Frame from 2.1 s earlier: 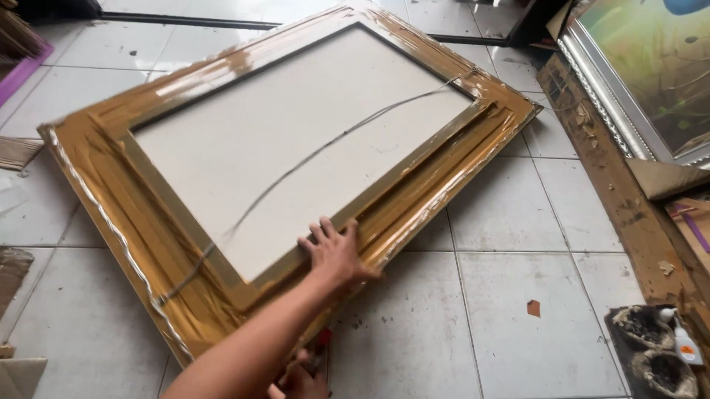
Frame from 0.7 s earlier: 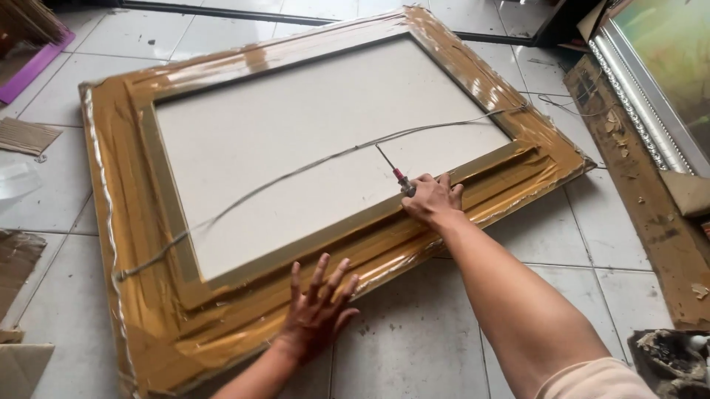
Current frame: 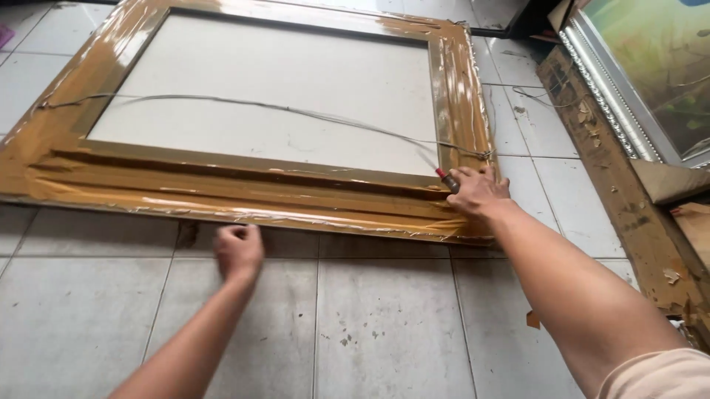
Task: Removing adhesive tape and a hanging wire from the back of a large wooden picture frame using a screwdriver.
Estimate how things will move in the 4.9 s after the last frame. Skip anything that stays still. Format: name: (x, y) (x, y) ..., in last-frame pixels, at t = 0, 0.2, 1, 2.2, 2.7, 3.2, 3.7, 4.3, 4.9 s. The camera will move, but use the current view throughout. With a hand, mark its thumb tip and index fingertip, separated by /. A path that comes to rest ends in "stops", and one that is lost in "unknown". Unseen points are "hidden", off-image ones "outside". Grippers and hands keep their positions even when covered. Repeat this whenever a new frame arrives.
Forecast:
large taped wooden picture frame: (272, 98) (276, 98) (312, 134) (283, 124) (247, 134) stops
screwdriver with clear and red handle: (442, 174) (422, 179) (338, 270) (387, 252) (272, 311) (286, 328) (267, 330) (268, 327) (243, 323)
left hand: (247, 226)/(237, 231) (278, 225)/(286, 242) (173, 218)/(172, 224) (272, 373)/(283, 319) (262, 357)/(267, 331) (278, 337)/(276, 318) (252, 353)/(274, 333) (253, 364)/(274, 333) (254, 364)/(272, 332)
right hand: (451, 194)/(450, 170) (440, 198)/(434, 179) (358, 297)/(347, 295) (379, 295)/(382, 282) (293, 334)/(310, 302) (295, 323)/(308, 296) (267, 323)/(291, 300) (264, 304)/(277, 293) (237, 308)/(251, 301)

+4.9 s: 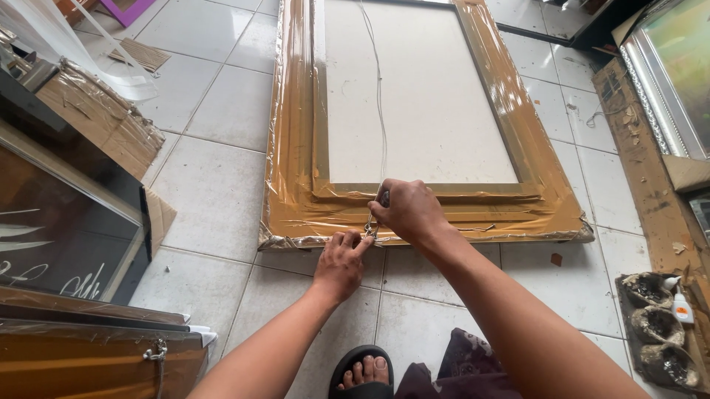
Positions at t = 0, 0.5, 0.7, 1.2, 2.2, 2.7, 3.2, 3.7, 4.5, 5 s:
right hand: (374, 203)/(380, 203) (370, 205)/(380, 204) (369, 204)/(379, 204) (363, 196)/(388, 210) (362, 221)/(368, 214) (371, 203)/(375, 191) (365, 221)/(366, 219) (378, 207)/(377, 195) (345, 216)/(352, 177) (367, 221)/(364, 213)

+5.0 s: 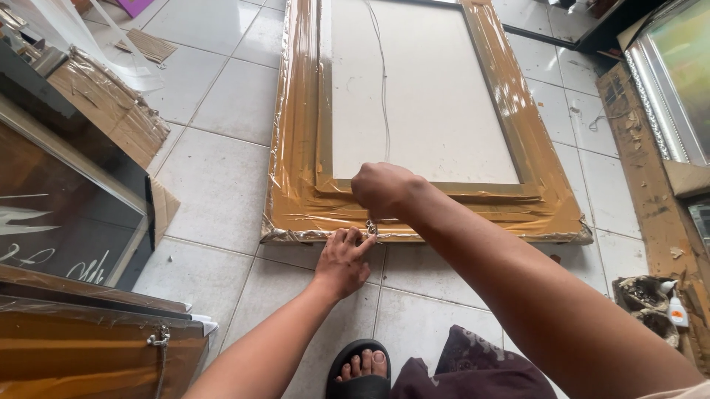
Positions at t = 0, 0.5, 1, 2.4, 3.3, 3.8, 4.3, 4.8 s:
screwdriver with clear and red handle: (372, 218) (374, 220) (374, 218) (386, 213) (373, 221) (373, 219) (379, 221) (377, 225)
right hand: (370, 219)/(368, 212) (355, 203)/(380, 193) (375, 217)/(373, 217) (384, 201)/(399, 196) (375, 210)/(380, 202) (374, 217)/(367, 217) (380, 220)/(381, 209) (362, 220)/(367, 183)

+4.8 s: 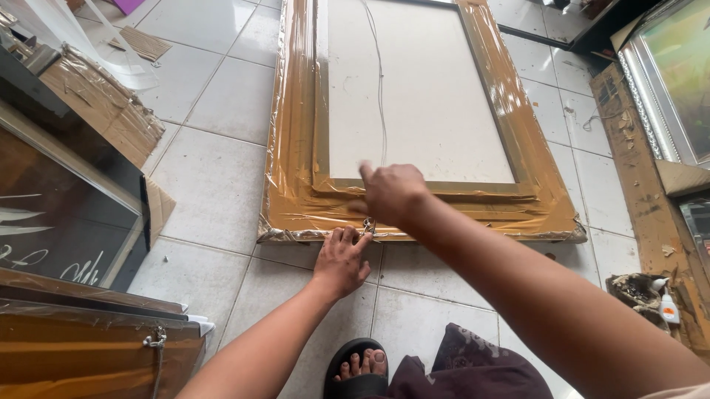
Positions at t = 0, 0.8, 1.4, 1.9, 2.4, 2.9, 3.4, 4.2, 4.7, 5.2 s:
screwdriver with clear and red handle: (374, 222) (369, 223) (366, 224) (385, 211) (425, 269) (412, 277) (417, 305) stops
hanging wire with metal brackets: (380, 75) (380, 75) (380, 75) (380, 75) (392, 70) (385, 78) (384, 76) (385, 80) (388, 81) (416, 87)
left hand: (362, 266)/(368, 238) (362, 262)/(366, 238) (362, 263)/(368, 237) (362, 264)/(367, 239) (369, 232)/(373, 224) (365, 236)/(372, 233) (363, 234)/(361, 235) (361, 239)/(366, 238) (376, 227)/(365, 233) (450, 301)/(458, 277)
right hand: (359, 217)/(364, 180) (351, 228)/(340, 181) (369, 227)/(347, 217) (391, 208)/(385, 206) (460, 274)/(459, 259) (435, 267)/(445, 263) (439, 266)/(445, 261) (425, 262)/(424, 258) (419, 259)/(417, 254) (466, 276)/(459, 270)

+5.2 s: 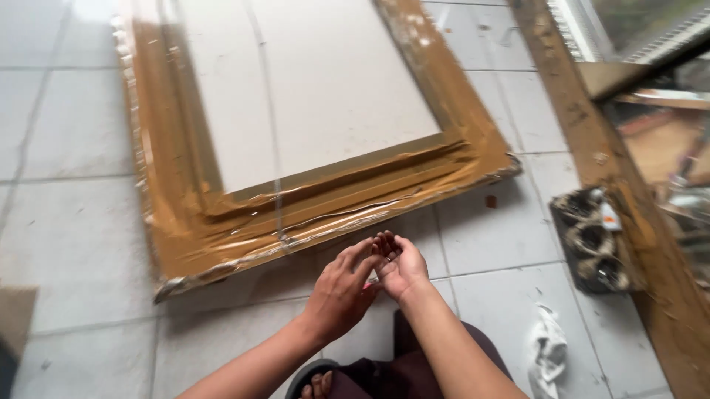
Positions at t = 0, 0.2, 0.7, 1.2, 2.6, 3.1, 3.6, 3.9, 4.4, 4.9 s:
screwdriver with clear and red handle: (367, 286) (394, 275) (430, 273) (390, 283) stops
hanging wire with metal brackets: (263, 44) (263, 44) (263, 44) (263, 44) (533, 164) (468, 209) (452, 214) stops
left hand: (377, 283)/(376, 255) (398, 286)/(388, 295) (431, 279)/(419, 287) (295, 190)/(274, 167) (391, 270)/(378, 286) (389, 231)/(411, 245) (385, 256)/(401, 260) (390, 255)/(391, 252) (391, 255)/(392, 248) (388, 256)/(390, 243)
right hand: (397, 239)/(389, 236) (455, 256)/(463, 240) (560, 293)/(544, 278) (542, 238)/(534, 225) (596, 177)/(588, 177) (426, 229)/(436, 211) (396, 257)/(398, 257) (401, 256)/(402, 258) (403, 253)/(399, 251) (399, 255)/(394, 257)

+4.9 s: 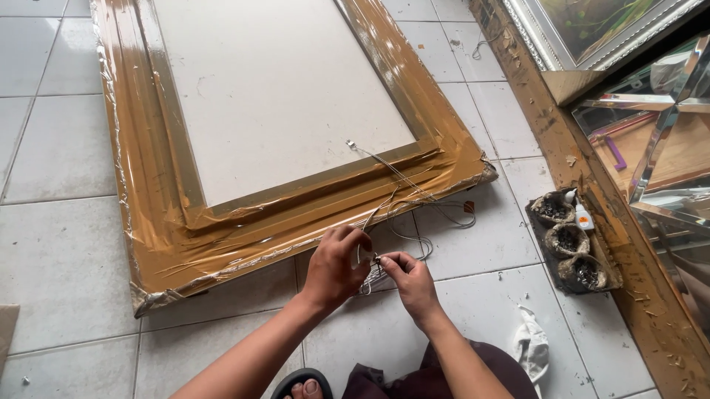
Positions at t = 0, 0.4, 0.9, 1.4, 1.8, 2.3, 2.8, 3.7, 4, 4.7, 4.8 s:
right hand: (377, 262)/(373, 264) (373, 267)/(371, 267) (372, 262)/(372, 266) (379, 253)/(375, 259) (375, 251)/(388, 258) (386, 253)/(384, 254) (379, 252)/(391, 256) (381, 250)/(393, 254) (389, 249)/(397, 251) (379, 274)/(393, 257) (379, 276)/(392, 259)

